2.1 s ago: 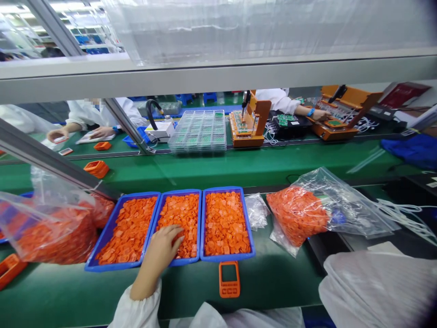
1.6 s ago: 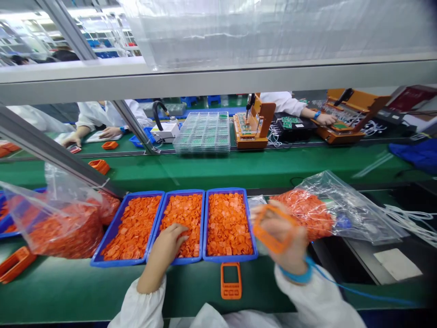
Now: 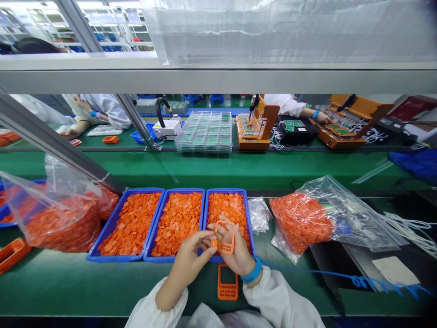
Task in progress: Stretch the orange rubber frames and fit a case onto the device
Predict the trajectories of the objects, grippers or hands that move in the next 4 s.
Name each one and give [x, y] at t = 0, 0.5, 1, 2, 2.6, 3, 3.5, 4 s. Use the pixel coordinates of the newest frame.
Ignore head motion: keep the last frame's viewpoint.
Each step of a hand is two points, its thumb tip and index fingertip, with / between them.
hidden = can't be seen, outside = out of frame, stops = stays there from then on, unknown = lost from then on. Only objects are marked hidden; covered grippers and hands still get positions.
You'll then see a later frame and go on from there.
orange plastic case frame: [225, 237] [221, 240] [218, 248] [229, 234] [233, 236] [232, 236] [226, 240] [221, 247]
left hand: [216, 248]/[215, 237] [212, 240]/[214, 242] [214, 239]/[216, 242] [217, 239]/[218, 241] [212, 234]/[217, 230] [217, 245]/[217, 237] [219, 250]/[219, 251] [223, 255]/[225, 261]
right hand: [238, 222]/[220, 219] [227, 251]/[226, 221] [217, 267]/[222, 235] [242, 226]/[235, 212] [243, 233]/[237, 214] [242, 236]/[236, 215] [237, 244]/[229, 219] [229, 256]/[217, 225]

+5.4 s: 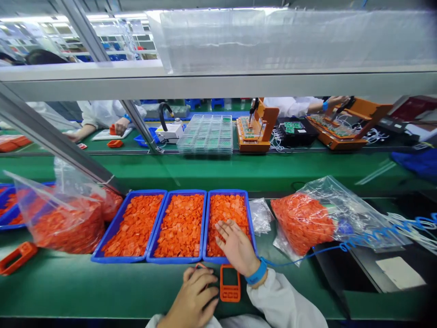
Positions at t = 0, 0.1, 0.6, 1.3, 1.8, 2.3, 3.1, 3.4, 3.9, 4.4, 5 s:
orange plastic case frame: [198, 276] [199, 287] stops
orange plastic case frame: [230, 283] [230, 283] [231, 288] [233, 238] [231, 234] [229, 235] [227, 236] [227, 236] [228, 241] [227, 245] [227, 241]
left hand: [216, 297]/[220, 289] [229, 308]/[229, 286] [228, 297]/[229, 285] [145, 229]/[145, 227] [155, 225]/[156, 223] [182, 224]/[187, 221] [196, 220]/[199, 217] [201, 228]/[202, 224] [219, 236]/[220, 242] [222, 238]/[223, 246] [187, 228]/[192, 223]
right hand: [233, 226]/[229, 223] [233, 227]/[230, 223] [234, 229]/[227, 226] [243, 218]/[231, 217] [245, 220]/[234, 215] [243, 223]/[235, 216] [240, 224]/[233, 217] [240, 224]/[233, 217] [234, 239]/[235, 225] [229, 249]/[234, 234] [236, 236]/[234, 224]

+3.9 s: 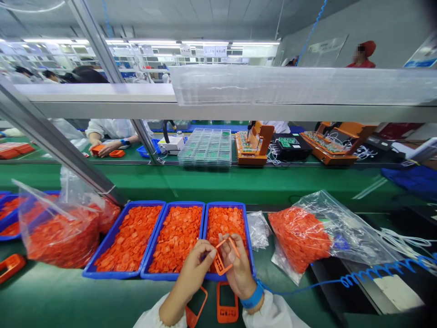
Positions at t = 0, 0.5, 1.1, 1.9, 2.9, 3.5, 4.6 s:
orange plastic case frame: [225, 255] [225, 260] [224, 256] [223, 255] [223, 262] [229, 259] [235, 248]
left hand: [216, 250]/[217, 257] [219, 252]/[220, 261] [184, 241]/[189, 237] [193, 246]/[192, 242] [216, 256]/[215, 253] [214, 254]/[217, 255] [217, 252]/[217, 246]
right hand: [231, 253]/[233, 238] [226, 263]/[231, 248] [233, 250]/[231, 237] [234, 249]/[231, 235] [220, 274]/[230, 250] [231, 269]/[237, 247] [235, 258]/[244, 242]

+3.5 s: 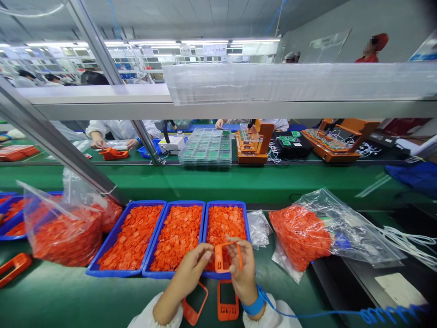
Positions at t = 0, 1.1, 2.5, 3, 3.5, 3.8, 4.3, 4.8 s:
orange plastic case frame: [227, 258] [234, 246] [224, 266] [210, 306] [196, 303] [201, 295] stops
left hand: [213, 252]/[216, 253] [217, 250]/[217, 244] [212, 278]/[216, 265] [205, 325]/outside [195, 319]/[199, 322] [202, 309]/[206, 307] [232, 322]/[231, 315] outside
right hand: [230, 267]/[236, 245] [234, 256]/[243, 240] [234, 267]/[229, 250] [235, 270]/[216, 256] [230, 264]/[219, 254] [231, 262]/[221, 254] [231, 258]/[223, 251] [235, 250]/[224, 252]

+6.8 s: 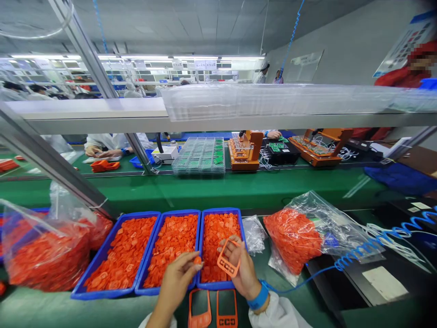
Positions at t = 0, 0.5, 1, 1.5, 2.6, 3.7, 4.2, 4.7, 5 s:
orange plastic case frame: [230, 258] [228, 259] [226, 267] [226, 268] [228, 261] [230, 258] [231, 263] [233, 260] [235, 256]
left hand: [200, 263]/[199, 255] [209, 260]/[208, 255] [213, 257]/[213, 257] [219, 256]/[221, 267] [199, 260]/[200, 255] [209, 263]/[207, 256] [221, 261]/[220, 260] [220, 256]/[227, 257] [218, 264]/[221, 267]
right hand: [243, 240]/[231, 240] [233, 259]/[231, 248] [218, 285]/[230, 270] [215, 287]/[228, 274] [232, 272]/[232, 257] [230, 271]/[235, 257] [225, 283]/[234, 266] [232, 274]/[240, 262] [235, 258]/[242, 254]

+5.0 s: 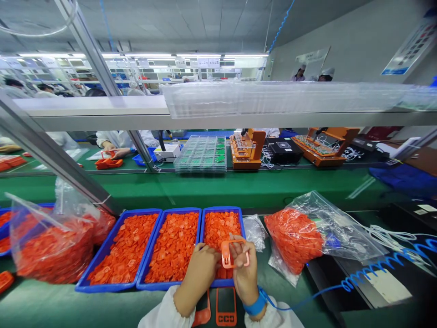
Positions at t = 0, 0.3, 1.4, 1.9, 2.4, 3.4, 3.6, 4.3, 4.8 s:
orange plastic case frame: [235, 254] [234, 254] [234, 256] [231, 259] [229, 263] [235, 283] [218, 279] outside outside
left hand: [219, 261]/[221, 264] [218, 256]/[221, 261] [215, 264]/[215, 257] [223, 268]/[224, 269] [226, 271]/[220, 250] [220, 304]/[225, 299] [206, 299]/[212, 299] outside outside
right hand: [235, 256]/[242, 252] [238, 263]/[242, 253] [237, 266]/[241, 254] [232, 281]/[237, 261] [227, 289]/[236, 268] [257, 286]/[240, 273] [236, 272]/[220, 262] [216, 260]/[216, 265] [213, 267]/[214, 271]

